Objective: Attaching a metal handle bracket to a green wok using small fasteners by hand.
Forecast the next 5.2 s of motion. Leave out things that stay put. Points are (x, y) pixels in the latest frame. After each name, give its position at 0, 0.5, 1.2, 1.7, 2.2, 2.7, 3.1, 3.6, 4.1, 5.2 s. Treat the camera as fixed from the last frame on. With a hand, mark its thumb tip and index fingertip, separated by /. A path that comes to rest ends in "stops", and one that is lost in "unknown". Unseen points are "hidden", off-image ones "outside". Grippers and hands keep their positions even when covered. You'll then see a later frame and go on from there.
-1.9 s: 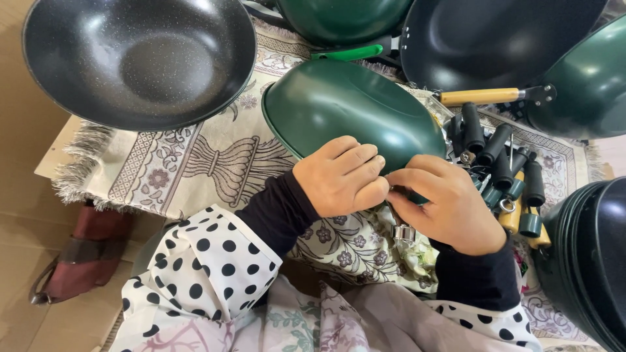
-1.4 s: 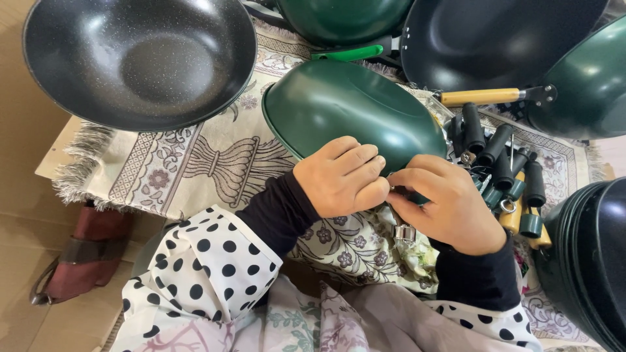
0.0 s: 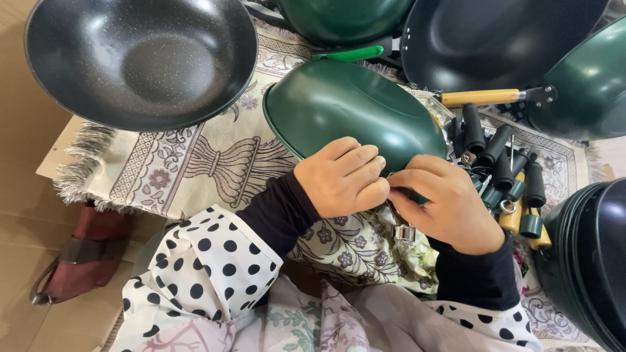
left hand: (386, 182)/(374, 182) (386, 183)/(374, 182) (386, 177)/(389, 178) stops

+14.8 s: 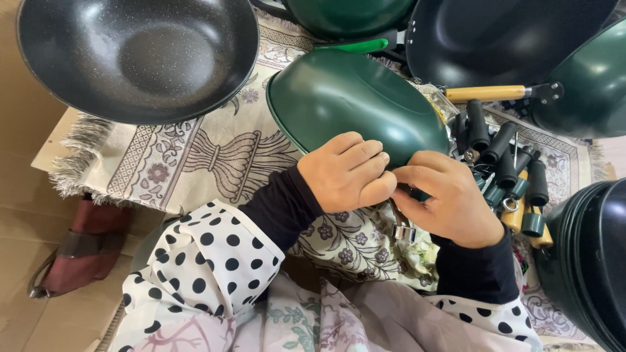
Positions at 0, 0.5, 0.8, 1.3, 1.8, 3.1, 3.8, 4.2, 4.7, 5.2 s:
left hand: (391, 174)/(383, 175) (389, 173)/(383, 174) (389, 173)/(383, 172) (390, 174)/(383, 173) (389, 173)/(382, 173) (397, 191)/(378, 175) (395, 186)/(378, 175) (394, 178)/(383, 174) (392, 173)/(383, 171) (391, 172)/(382, 172)

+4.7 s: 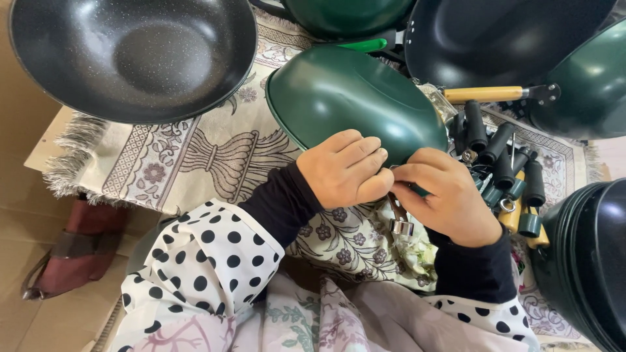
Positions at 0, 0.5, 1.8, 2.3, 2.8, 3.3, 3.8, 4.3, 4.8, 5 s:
green wok: (355, 104) (355, 104) (354, 104) (356, 104) (371, 105) (379, 114) stops
left hand: (391, 174)/(383, 171) (391, 172)/(382, 172) (388, 172)/(379, 172) (397, 180)/(384, 170) (390, 171)/(383, 166) (381, 168)/(380, 166) (378, 178)/(375, 166) (384, 176)/(378, 175) (388, 179)/(379, 175) (389, 180)/(380, 177)

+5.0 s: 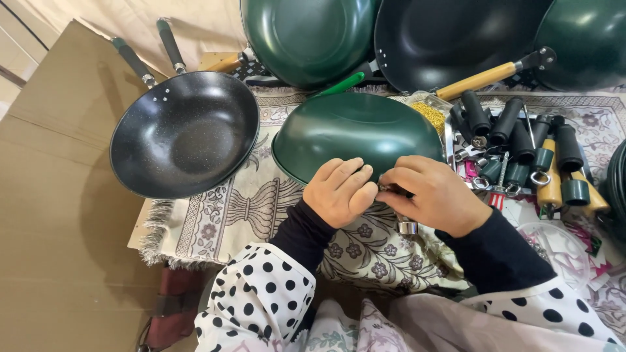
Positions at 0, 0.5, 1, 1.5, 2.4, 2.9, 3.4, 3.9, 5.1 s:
metal handle bracket: (401, 215) (404, 219) (403, 219) (400, 213) (401, 218) (403, 221) (404, 223) (404, 223) (403, 228)
right hand: (381, 191)/(383, 185) (381, 195)/(384, 185) (385, 194)/(383, 186) (393, 190)/(389, 189) (386, 193)/(384, 190) (384, 197)/(388, 189) (386, 203)/(388, 192) (386, 197)/(387, 190) (386, 200)/(396, 196)

